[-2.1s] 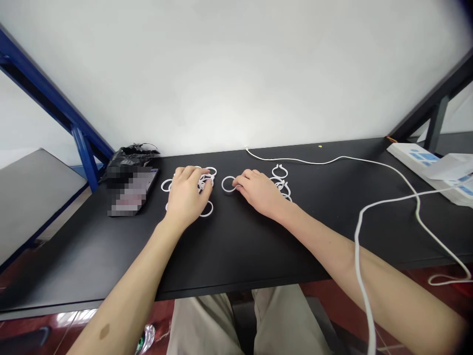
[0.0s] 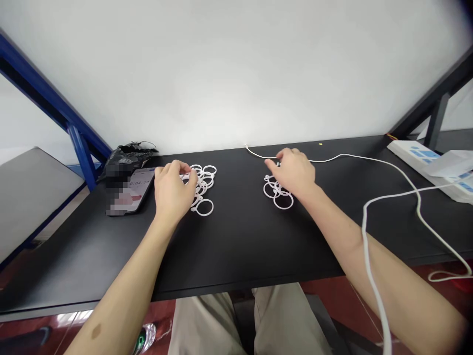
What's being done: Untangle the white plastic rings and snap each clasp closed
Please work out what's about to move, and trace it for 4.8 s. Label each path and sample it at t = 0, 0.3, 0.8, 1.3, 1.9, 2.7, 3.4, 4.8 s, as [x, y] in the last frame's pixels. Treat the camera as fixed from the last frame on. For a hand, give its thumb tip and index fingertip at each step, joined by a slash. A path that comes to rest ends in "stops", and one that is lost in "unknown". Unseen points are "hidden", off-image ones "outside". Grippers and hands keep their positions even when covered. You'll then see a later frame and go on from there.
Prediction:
white plastic clasp ring: [266, 170] [259, 171] [246, 172] [231, 192] [229, 191] [229, 192] [191, 178] hidden
white plastic clasp ring: hidden hidden hidden hidden hidden hidden [270, 182] [231, 192]
left hand: [193, 172]/[191, 174] [199, 174]/[199, 174] [221, 181]/[224, 178] [231, 183]/[230, 184] [230, 184]/[229, 185] [228, 188]/[227, 190] [197, 174]/[197, 174] [226, 185]/[228, 187]
right hand: [268, 160]/[277, 159] [279, 166]/[280, 168] [248, 163]/[248, 165] [230, 186]/[231, 189] [228, 183]/[229, 185] [229, 185]/[230, 188] [266, 176]/[270, 180] [229, 186]/[230, 187]

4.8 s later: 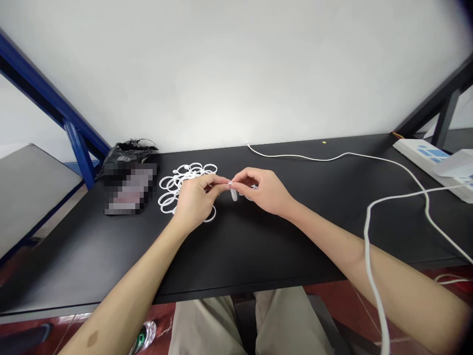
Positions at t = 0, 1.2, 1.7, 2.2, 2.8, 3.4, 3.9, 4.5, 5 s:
white plastic clasp ring: [234, 191] [202, 179] hidden hidden hidden hidden hidden hidden hidden
white plastic clasp ring: hidden [250, 183] [234, 182] [232, 190] [222, 181] [206, 177] [207, 178] [187, 175] hidden
white plastic clasp ring: hidden hidden hidden hidden hidden [217, 187] [224, 184] [239, 179] [233, 183]
left hand: [228, 184]/[230, 186] [208, 177]/[208, 176] [228, 180]/[228, 180] [230, 181]/[230, 183] [216, 174]/[216, 174] [203, 165]/[200, 169] [204, 166]/[201, 170] [196, 170]/[196, 168] [228, 178]/[229, 178]
right hand: [232, 185]/[232, 187] [243, 186]/[248, 179] [231, 190]/[230, 177] [234, 183]/[231, 185] [236, 181]/[235, 181] [227, 194]/[225, 180] [227, 186]/[231, 192] [237, 172]/[238, 188] [238, 174]/[233, 173]

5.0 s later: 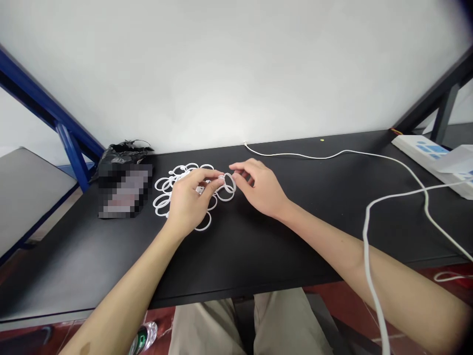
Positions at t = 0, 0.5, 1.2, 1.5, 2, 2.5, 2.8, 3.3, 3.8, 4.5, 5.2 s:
white plastic clasp ring: [229, 183] [227, 187] [224, 189] [193, 181] hidden hidden hidden hidden hidden hidden hidden
white plastic clasp ring: [225, 193] [225, 193] [225, 193] [225, 194] [221, 179] [229, 190] [226, 191] [228, 188] hidden hidden hidden
white plastic clasp ring: [203, 221] [203, 221] [203, 221] [203, 221] [203, 221] [203, 221] [203, 221] [203, 221] [203, 221] [203, 221] [215, 194]
pile of white plastic rings: [178, 185] [178, 185] [178, 185] [178, 185] [178, 185] [178, 185] [178, 185] [178, 185] [187, 186] [190, 175] [192, 175]
left hand: [223, 179]/[224, 178] [224, 180]/[221, 179] [223, 181]/[222, 180] [204, 176]/[201, 176] [216, 174]/[215, 174] [225, 182]/[227, 181] [222, 183]/[226, 183] [225, 181]/[224, 181] [208, 182]/[192, 166] [211, 171]/[196, 159] [201, 167]/[198, 158]
right hand: [234, 174]/[229, 173] [227, 181]/[226, 182] [228, 180]/[224, 184] [223, 205]/[225, 197] [227, 187]/[226, 190] [229, 181]/[227, 183] [229, 184]/[227, 186] [230, 181]/[228, 183] [234, 181]/[233, 184] [233, 185]/[231, 189] [220, 199]/[217, 193]

